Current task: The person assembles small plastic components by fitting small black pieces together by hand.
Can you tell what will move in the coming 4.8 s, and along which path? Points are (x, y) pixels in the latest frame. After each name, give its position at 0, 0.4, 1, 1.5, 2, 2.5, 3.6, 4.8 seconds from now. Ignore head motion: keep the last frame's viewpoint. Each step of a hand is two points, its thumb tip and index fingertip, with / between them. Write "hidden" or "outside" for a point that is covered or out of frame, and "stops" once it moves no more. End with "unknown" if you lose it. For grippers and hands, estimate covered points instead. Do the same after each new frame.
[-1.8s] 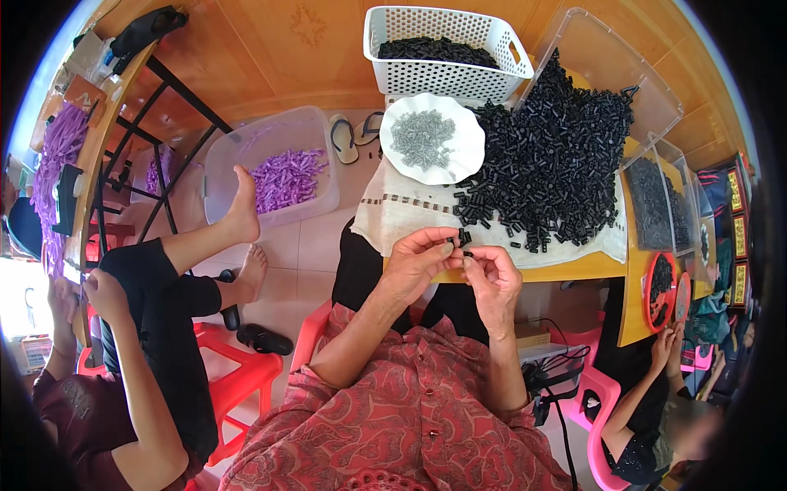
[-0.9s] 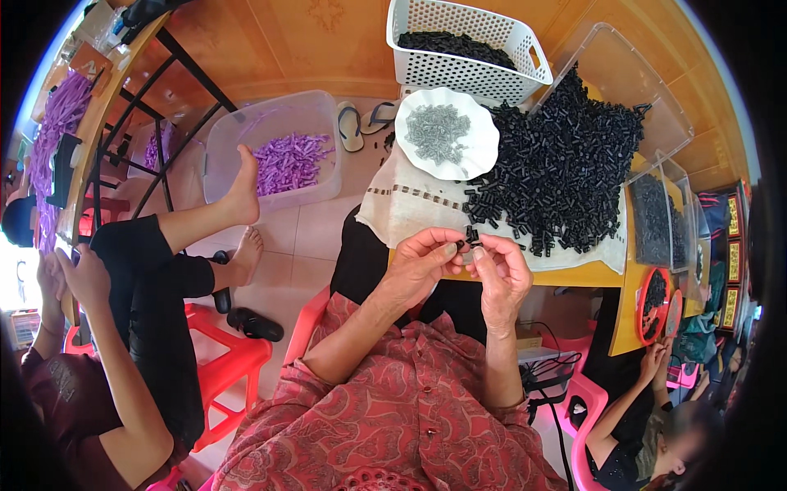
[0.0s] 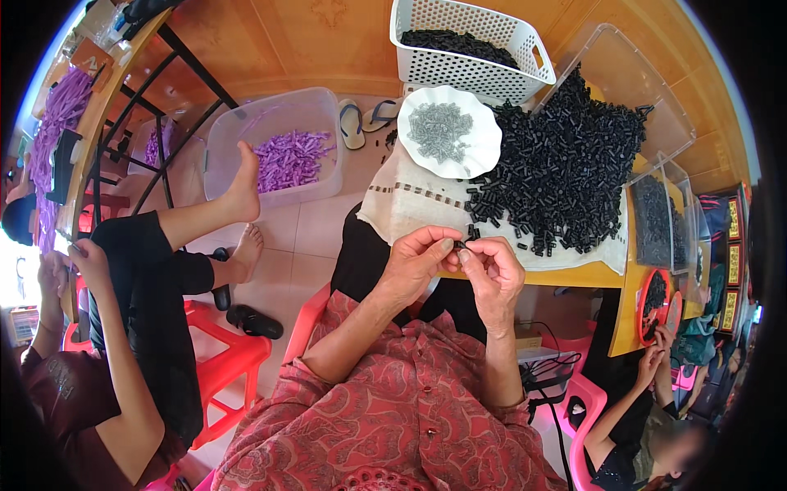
small black plastic barrel: (457, 244) (455, 243) (458, 246) (459, 246) (420, 220) (418, 218) (425, 223) (410, 221)
small black plastic plunger: (464, 247) (460, 247) (465, 248) (464, 248) (444, 222) hidden hidden (445, 222)
left hand: (446, 243)/(458, 235) (445, 241)/(456, 235) (446, 247)/(459, 234) (449, 249)/(460, 238) (414, 226)/(418, 215) (411, 222)/(416, 212) (417, 227)/(426, 215) (400, 225)/(410, 211)
right hand: (465, 255)/(470, 247) (462, 253)/(467, 248) (468, 258)/(471, 249) (467, 258)/(471, 251) (449, 230)/(453, 224) (441, 202)/(443, 195) (436, 226)/(442, 227) (451, 229)/(453, 221)

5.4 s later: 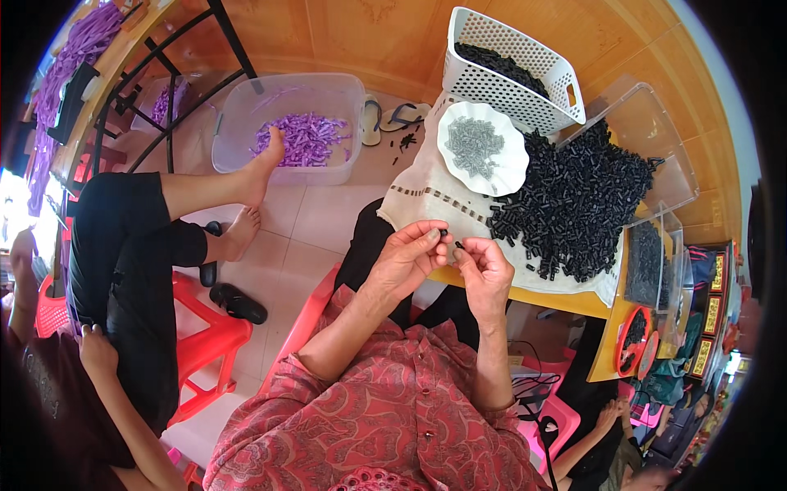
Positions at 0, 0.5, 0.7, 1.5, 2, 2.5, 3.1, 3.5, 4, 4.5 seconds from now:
small black plastic barrel: (444, 232) (446, 235) (448, 236) (456, 246) stops
left hand: (432, 233)/(444, 224) (436, 236)/(446, 225) (438, 239)/(447, 227) (447, 250)/(458, 236) (448, 247)/(461, 237) (448, 247)/(461, 241) (451, 248)/(461, 248) (448, 246)/(461, 248) stops
right hand: (459, 252)/(464, 246) (460, 250)/(463, 244) (461, 250)/(463, 245) (468, 257)/(470, 251) (466, 258)/(471, 251) (463, 260)/(468, 257) stops

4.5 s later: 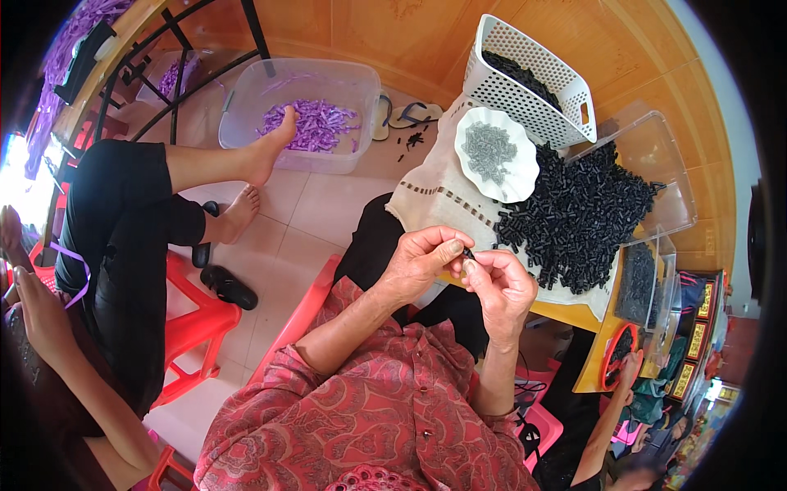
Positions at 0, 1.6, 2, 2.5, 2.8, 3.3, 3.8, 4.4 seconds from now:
left hand: (457, 244)/(470, 244) (460, 253)/(469, 254) (457, 251)/(472, 239) (457, 252)/(470, 248) (458, 254)/(471, 250) (456, 254)/(469, 244) (457, 257)/(473, 231) (463, 288)/(477, 245)

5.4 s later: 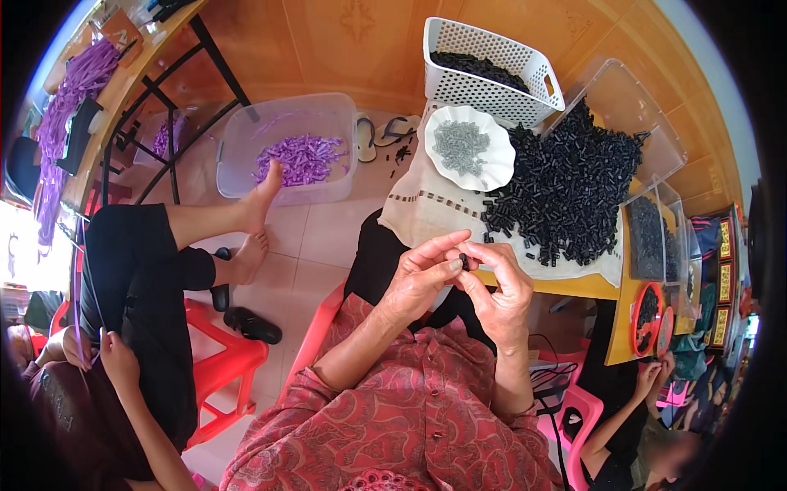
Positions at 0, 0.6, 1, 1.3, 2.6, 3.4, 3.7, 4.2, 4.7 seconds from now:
small black plastic barrel: (464, 261) (470, 263) (452, 238) hidden hidden hidden hidden hidden hidden
left hand: (455, 264)/(466, 234) (459, 260)/(472, 239) (448, 240)/(454, 226) (469, 135)/(472, 129) (338, 294)/(329, 282) (356, 303)/(339, 296) (349, 299)/(335, 295) (341, 302)/(332, 296) (338, 297)/(331, 296)
right hand: (462, 273)/(473, 248) (470, 275)/(480, 253) (480, 274)/(490, 255) (473, 280)/(476, 272) (472, 287)/(475, 282) (483, 291)/(485, 285) (479, 295)/(482, 286) (482, 294)/(487, 283) (497, 288)/(502, 280)

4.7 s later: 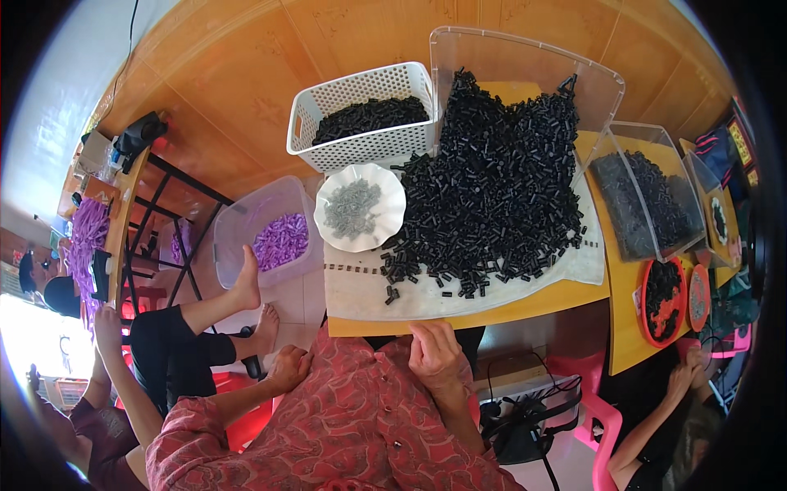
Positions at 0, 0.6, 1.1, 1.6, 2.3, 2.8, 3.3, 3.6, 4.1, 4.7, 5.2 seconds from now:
left hand: (309, 358)/(306, 358) (312, 359)/(311, 359) (308, 353)/(307, 350) (312, 355)/(312, 353) (302, 348)/(302, 343) (372, 297)/(371, 281) (390, 282)/(391, 269) (378, 283)/(379, 271) stops
right hand: (422, 333)/(418, 326) (428, 328)/(423, 321) (429, 327)/(423, 319) (430, 324)/(426, 318) (428, 324)/(426, 319) (430, 326)/(426, 318) (431, 319)/(430, 310) (451, 287)/(452, 277) (477, 237)/(481, 225) (481, 148)/(492, 128) (490, 164)/(489, 153)

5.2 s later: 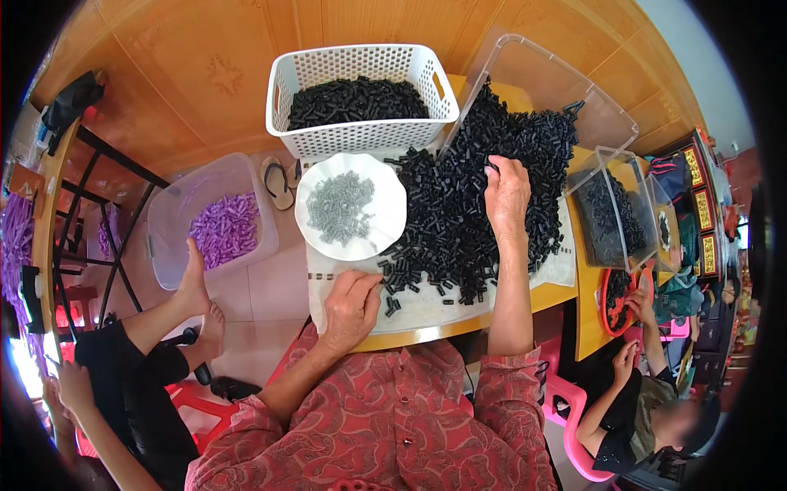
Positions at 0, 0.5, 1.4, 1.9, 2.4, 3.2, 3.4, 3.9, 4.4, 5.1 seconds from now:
right hand: (492, 170)/(493, 159) (447, 253)/(450, 240) (469, 281)/(467, 270) (457, 284)/(453, 271) (466, 284)/(466, 276) (427, 282)/(428, 270) (428, 284)/(426, 275) (480, 289)/(484, 281) (458, 308)/(463, 299) (482, 286)/(484, 274)

